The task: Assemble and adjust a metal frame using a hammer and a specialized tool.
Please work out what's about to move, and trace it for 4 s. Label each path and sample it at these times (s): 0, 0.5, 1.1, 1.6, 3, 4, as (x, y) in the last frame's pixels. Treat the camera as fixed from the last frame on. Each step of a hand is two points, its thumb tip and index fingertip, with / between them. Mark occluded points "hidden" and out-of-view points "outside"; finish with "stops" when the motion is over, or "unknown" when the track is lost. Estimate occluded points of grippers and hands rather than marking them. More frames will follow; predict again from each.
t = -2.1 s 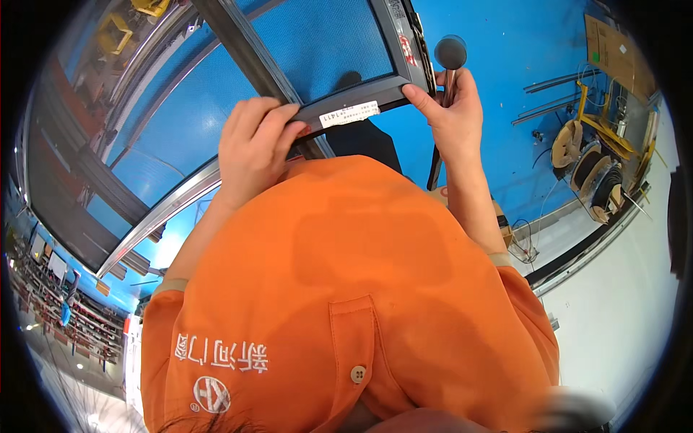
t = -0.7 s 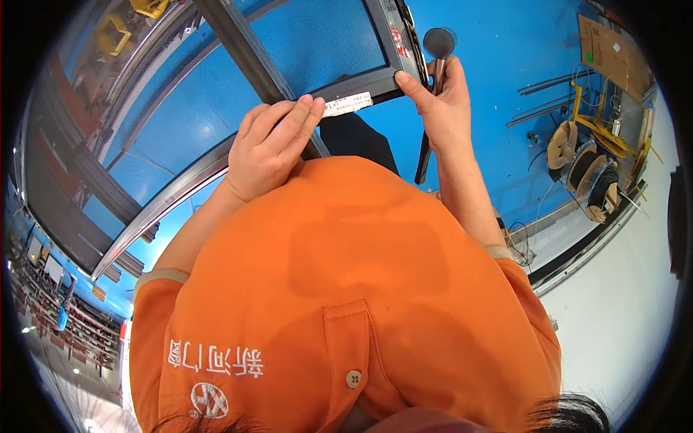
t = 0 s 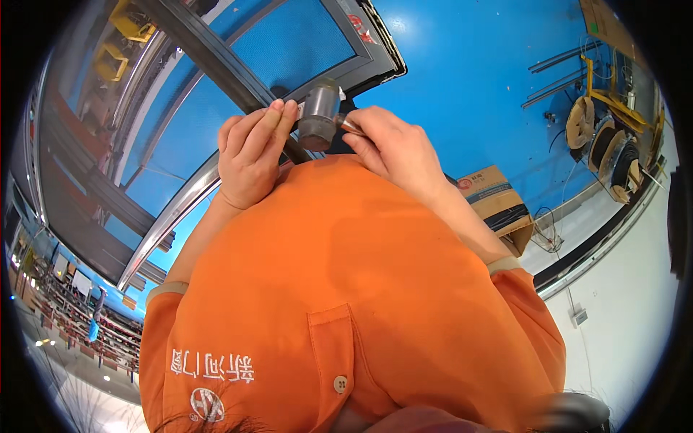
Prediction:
rubber mallet with metal handle: (330, 119) (374, 94) (435, 53) (459, 51) (333, 83) (282, 92)
left hand: (285, 128)/(294, 104) (289, 127)/(300, 96) (297, 123)/(307, 94) (296, 117)/(307, 89) (232, 155)/(227, 136) (239, 150)/(228, 132)
right hand: (356, 136)/(351, 119) (374, 116)/(373, 95) (415, 91)/(415, 78) (434, 80)/(427, 68) (365, 109)/(367, 100) (309, 131)/(314, 115)

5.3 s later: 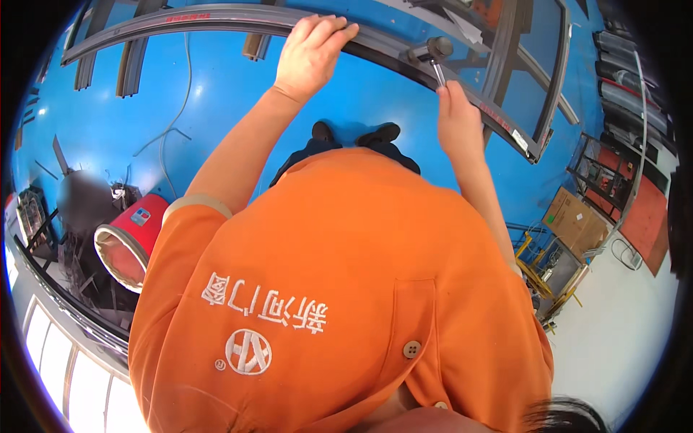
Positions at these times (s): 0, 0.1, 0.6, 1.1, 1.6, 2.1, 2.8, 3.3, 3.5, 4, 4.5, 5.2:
rubber mallet with metal handle: (434, 63) (441, 49) (411, 24) (386, 28) (329, 21) (307, 16) (246, 0) (223, 0) outside outside (151, 4) outside
left hand: (340, 42)/(355, 30) (343, 41)/(358, 29) (244, 26)/(242, 9) (243, 24)/(248, 9) (246, 32)/(254, 15) (196, 34)/(192, 14) (182, 26)/(181, 12) unknown
right hand: (453, 95)/(452, 95) (441, 90)/(441, 92) (412, 67)/(412, 73) (397, 62)/(395, 62) (347, 45)/(352, 46) (324, 38)/(334, 42) (252, 17)/(263, 25) (230, 18)/(245, 24) (205, 14)/(220, 19) (179, 14)/(193, 16) (155, 17)/(168, 20) (142, 26)/(154, 28)

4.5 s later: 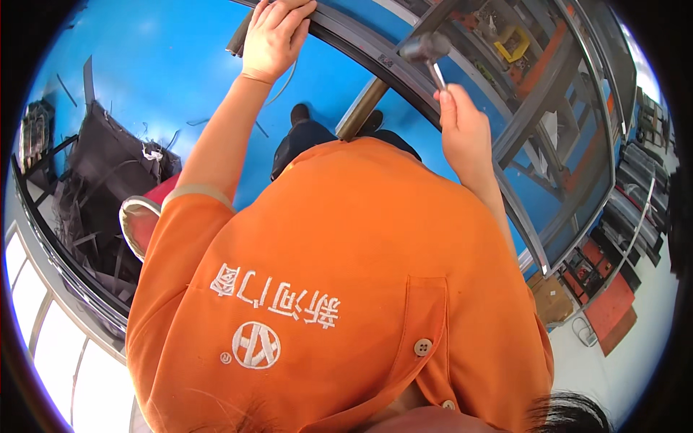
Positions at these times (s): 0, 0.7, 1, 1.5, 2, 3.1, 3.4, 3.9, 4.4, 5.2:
rubber mallet with metal handle: (431, 62) (429, 45) (390, 45) (404, 9) outside outside outside outside outside outside
left hand: (316, 29)/(325, 11) (316, 27)/(331, 12) (292, 17)/outside (295, 20)/(310, 1) (317, 38)/(330, 17) (297, 30)/(307, 5) (239, 7)/outside outside outside outside
right hand: (440, 97)/(442, 108) (409, 79)/(410, 87) (399, 73)/(402, 82) (369, 53)/(377, 67) (332, 8)/(335, 16) outside/(331, 7) (317, 5)/(324, 17) outside/(310, 1) outside/(314, 1) (288, 0)/(301, 6)

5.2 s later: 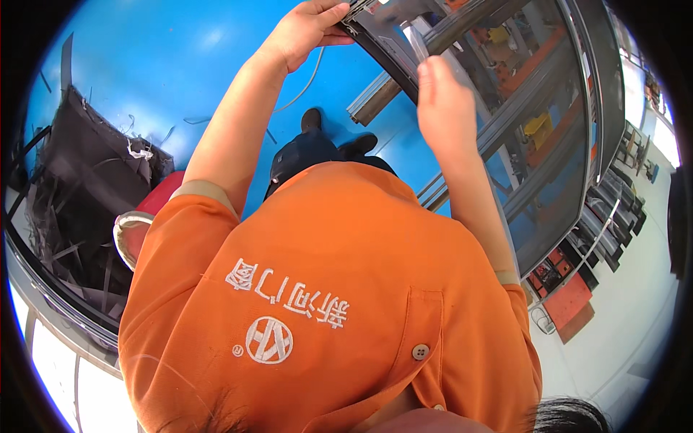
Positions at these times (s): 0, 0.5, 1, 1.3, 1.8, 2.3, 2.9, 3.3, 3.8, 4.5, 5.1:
rubber mallet with metal handle: (409, 28) (409, 27) (454, 23) (422, 36) (434, 71) (427, 21) (411, 16) (440, 13) (433, 60) (431, 89) (400, 31)
left hand: (344, 1)/(357, 7) (353, 5)/(361, 12) (350, 2)/(358, 8) (359, 9)/(360, 15) (353, 11)/(345, 10) outside/(355, 8) (348, 2)/(356, 11) (346, 1)/(354, 9) (367, 1)/(365, 11) (364, 22)/(356, 28) outside/(365, 9)
right hand: (419, 72)/(423, 78) (430, 73)/(435, 76) (431, 66)/(436, 71) (428, 82)/(433, 86) (440, 113)/(437, 118) (424, 65)/(428, 70) (423, 64)/(433, 66) (417, 60)/(429, 65) (438, 107)/(439, 113) (437, 132)/(436, 132) (419, 79)/(423, 74)

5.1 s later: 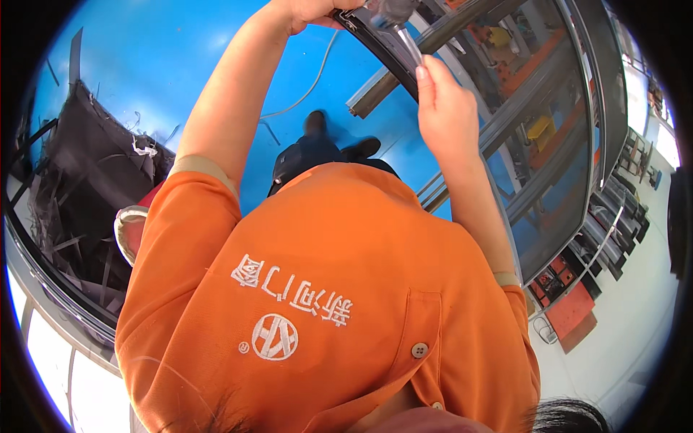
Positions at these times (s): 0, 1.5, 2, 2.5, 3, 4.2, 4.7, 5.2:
rubber mallet with metal handle: (398, 26) (396, 30) (427, 46) (418, 22) (423, 25) (422, 24) (444, 70) (459, 125)
left hand: outside/(366, 8) outside/(365, 10) (374, 12)/(370, 16) (369, 11)/(370, 14) (377, 18)/(369, 15) (376, 21)/(354, 7) (380, 30)/(376, 7) (394, 85)/(422, 71)
right hand: (417, 72)/(422, 68) (426, 65)/(429, 60) (439, 92)/(439, 89) (433, 72)/(431, 65) (436, 75)/(436, 67) (435, 71)/(437, 65) (453, 116)/(452, 108) (456, 167)/(455, 158)

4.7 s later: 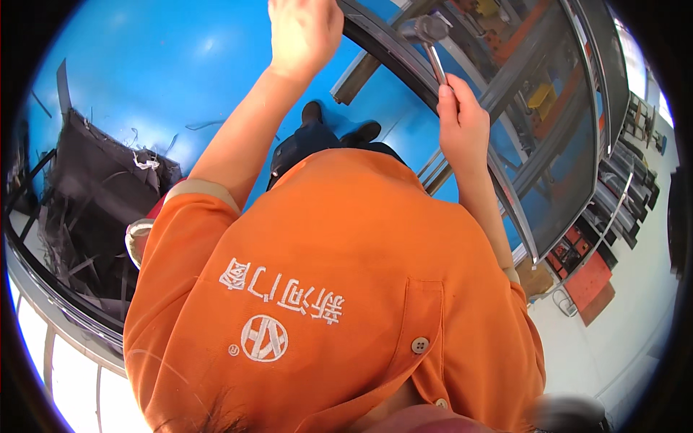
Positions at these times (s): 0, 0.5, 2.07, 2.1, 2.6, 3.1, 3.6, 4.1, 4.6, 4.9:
rubber mallet with metal handle: (428, 43) (453, 99) (470, 98) (479, 100) (476, 136) (470, 150) (463, 176) (471, 187) (476, 124) (414, 18)
left hand: (353, 12)/outside (378, 66)/(405, 47) (401, 77)/(425, 68) (400, 78)/(424, 68) (381, 59)/(397, 31) (334, 23)/outside (377, 47)/(370, 9) (450, 119)/(463, 81) (388, 98)/(415, 74) (391, 98)/(415, 83)
right hand: (443, 91)/(442, 82) (455, 143)/(453, 134) (469, 146)/(467, 141) (470, 147)/(468, 141) (471, 169)/(468, 164) (465, 184)/(463, 178) (457, 209)/(455, 201) (463, 214)/(461, 205) (466, 185)/(459, 178) (421, 108)/(413, 96)

